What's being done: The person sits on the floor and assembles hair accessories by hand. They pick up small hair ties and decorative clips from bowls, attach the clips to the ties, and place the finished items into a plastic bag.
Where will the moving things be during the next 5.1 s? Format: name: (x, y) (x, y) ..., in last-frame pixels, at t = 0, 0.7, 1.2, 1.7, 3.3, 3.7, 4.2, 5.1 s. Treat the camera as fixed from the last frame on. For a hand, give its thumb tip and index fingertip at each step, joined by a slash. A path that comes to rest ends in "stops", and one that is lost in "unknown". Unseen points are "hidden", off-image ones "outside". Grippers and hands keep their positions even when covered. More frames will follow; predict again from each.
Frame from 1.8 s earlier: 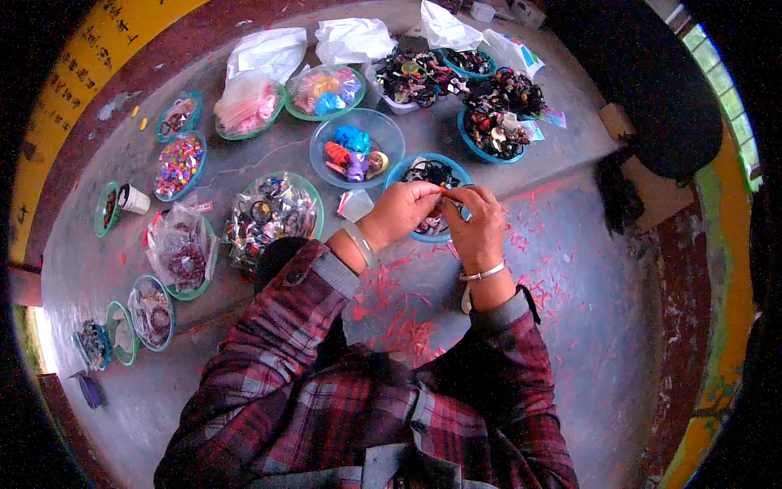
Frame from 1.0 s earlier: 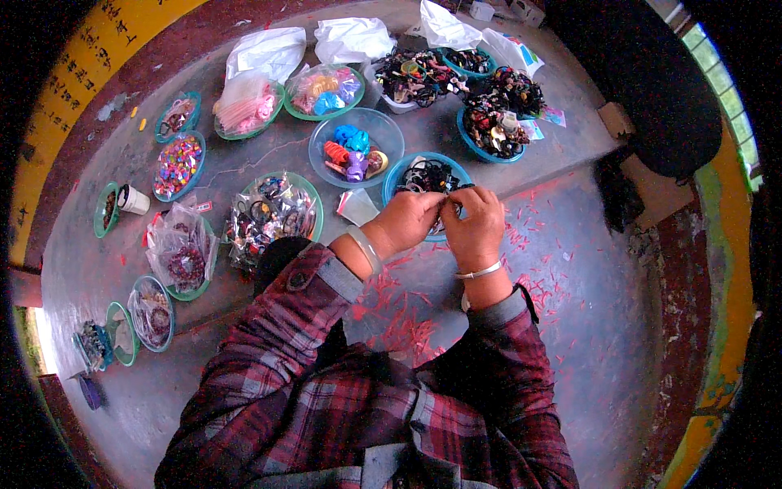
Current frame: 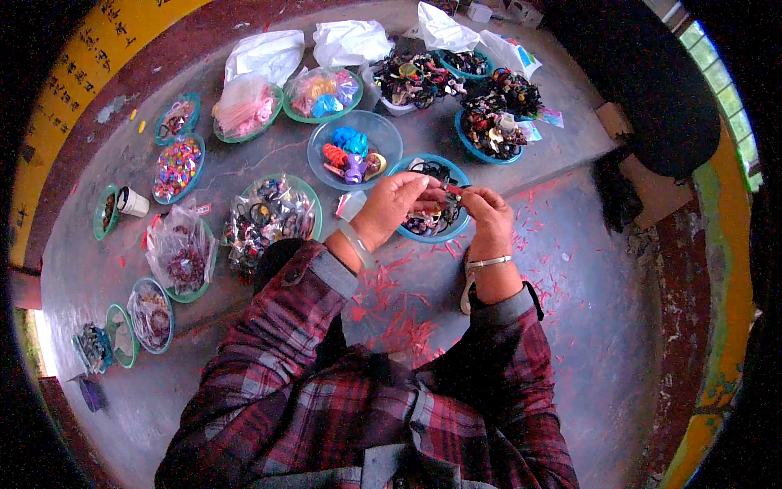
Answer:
small clear bag containing a red hair tie with charm: (430, 203) (411, 197) (405, 212) (414, 224) (423, 230) (434, 238) (433, 221) (445, 225)
thin red backing strip: (453, 191) (527, 232) (536, 360) (540, 365) hidden hidden hidden hidden
left hand: (423, 179)/(439, 185) (406, 169)/(420, 174) (410, 176)/(421, 182) (418, 196)/(429, 201) (423, 204)/(435, 210) (433, 208)/(446, 215) (410, 195)/(430, 199) (431, 213)/(441, 211)
right hand: (467, 194)/(465, 191) (541, 238)/(539, 235) (532, 361)/(543, 360) (541, 366)/(543, 364) (556, 364)/(538, 356) (561, 304)/(553, 299) (451, 220)/(448, 212) (459, 220)/(458, 213)

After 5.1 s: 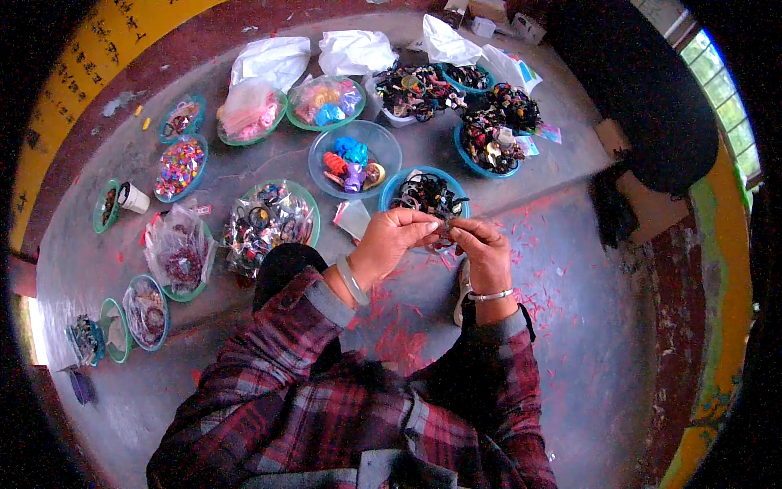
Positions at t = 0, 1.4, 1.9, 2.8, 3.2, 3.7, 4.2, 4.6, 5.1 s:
left hand: (428, 223)/(438, 222) (418, 214)/(434, 210) (431, 222)/(437, 225) (433, 222)/(442, 227) (433, 221)/(440, 220) (436, 240)/(438, 235) (431, 224)/(432, 227) (436, 217)/(441, 235) (423, 211)/(433, 222)

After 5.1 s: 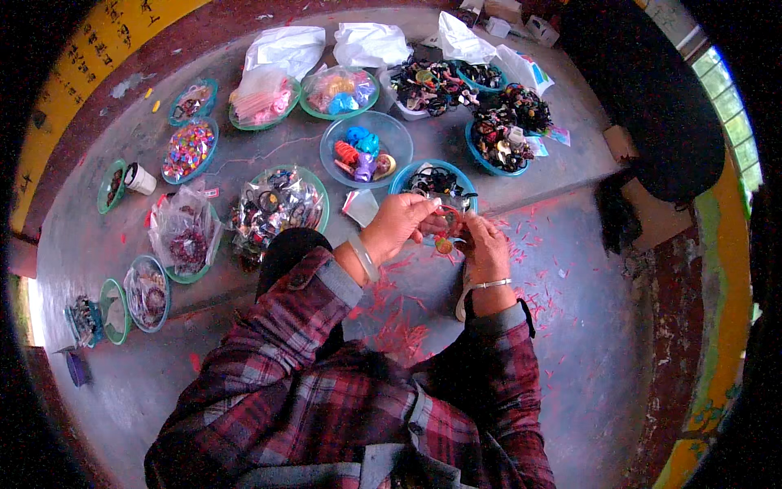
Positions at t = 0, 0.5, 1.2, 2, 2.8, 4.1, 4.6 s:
small clear bag containing a red hair tie with charm: (446, 227) (448, 232) (433, 213) (415, 239) (423, 244) (422, 253) (426, 255)
left hand: (436, 202)/(445, 214) (441, 213)/(447, 222) (425, 193)/(435, 196) (416, 244)/(413, 240) (413, 242)/(416, 234) (412, 235)/(420, 239) (414, 235)/(422, 235)
right hand: (472, 214)/(462, 216) (473, 216)/(465, 218) (448, 222)/(443, 225) (430, 248)/(426, 248) (428, 250)/(427, 246) (433, 245)/(433, 241) (440, 244)/(439, 244)

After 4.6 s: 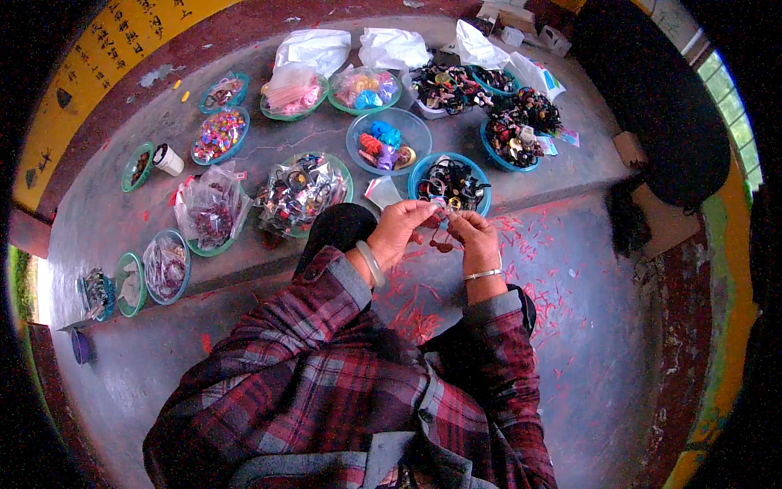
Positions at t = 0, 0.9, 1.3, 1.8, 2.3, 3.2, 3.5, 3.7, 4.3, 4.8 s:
small clear bag containing a red hair tie with charm: (441, 227) (439, 228) (453, 227) (451, 226) (443, 230) (457, 225) (450, 221) (449, 218) (445, 221) (441, 221)
left hand: (430, 207)/(438, 210) (435, 209)/(440, 216) (445, 226)/(447, 227) (438, 233)/(441, 230) (440, 220)/(445, 219) (444, 228)/(450, 229) (441, 227)/(444, 224) (435, 224)/(438, 221) (432, 218)/(436, 218) (429, 215)/(431, 215)
right hand: (454, 217)/(453, 218) (455, 218)/(456, 214) (478, 210)/(475, 209) (472, 211)/(470, 209) (463, 213)/(459, 214) (486, 209)/(480, 208) (483, 211)/(479, 210) (480, 211)/(476, 211) (475, 210)/(472, 212) (472, 211)/(468, 213)

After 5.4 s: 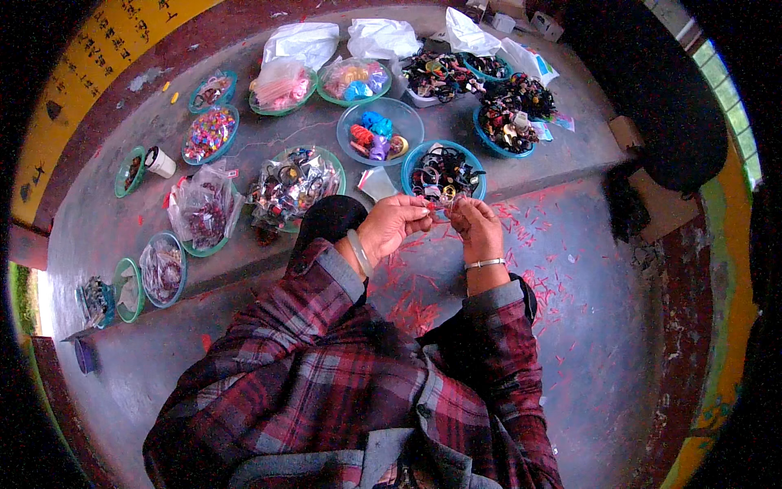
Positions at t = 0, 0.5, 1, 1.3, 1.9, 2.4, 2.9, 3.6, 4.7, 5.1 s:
left hand: (421, 207)/(426, 203) (420, 204)/(425, 202) (427, 210)/(431, 207) (433, 222)/(439, 220) (423, 208)/(425, 207) (426, 213)/(429, 212) (430, 208)/(436, 213) (427, 207)/(431, 209) (428, 205)/(433, 203) (428, 199)/(436, 199)
right hand: (465, 200)/(460, 202) (466, 200)/(461, 203) (467, 200)/(462, 201) (461, 202)/(456, 204) (456, 203)/(451, 207) (452, 205)/(449, 205) (445, 216)/(447, 201) (442, 213)/(447, 199) (449, 206)/(449, 207) (459, 201)/(454, 203)

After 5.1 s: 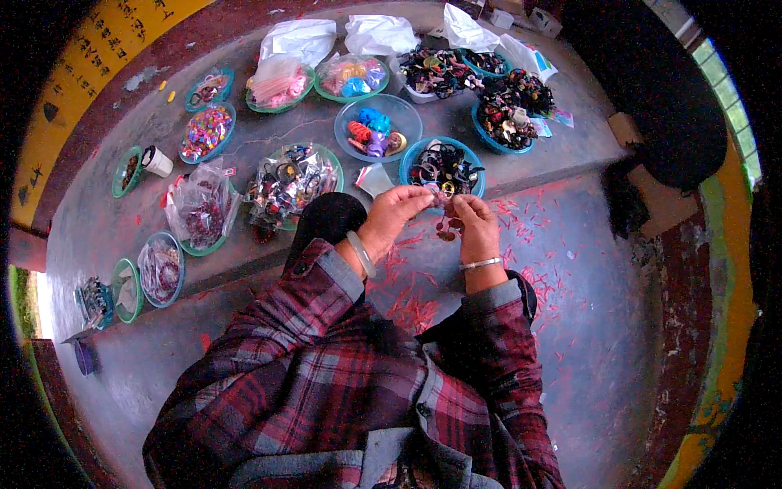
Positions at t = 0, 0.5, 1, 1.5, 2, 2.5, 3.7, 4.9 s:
small clear bag containing a red hair tie with charm: (446, 216) (440, 198) (277, 175) (292, 190) (308, 186) hidden hidden hidden
small empty clear plastic bag: (374, 180) (374, 180) (374, 180) (374, 180) (374, 180) (374, 180) (377, 186) (402, 164)
left hand: (427, 197)/(435, 196) (421, 200)/(427, 203) (266, 177)/(269, 173) (281, 191)/(283, 187) (299, 190)/(301, 184) (297, 162)/(295, 163) (373, 192)/(368, 201) (393, 170)/(393, 180)
right hand: (458, 198)/(453, 200) (470, 194)/(462, 192) (458, 197)/(451, 198) (443, 203)/(438, 208) (441, 205)/(435, 209) (504, 189)/(494, 199) (486, 178)/(477, 189) (476, 176)/(467, 185)

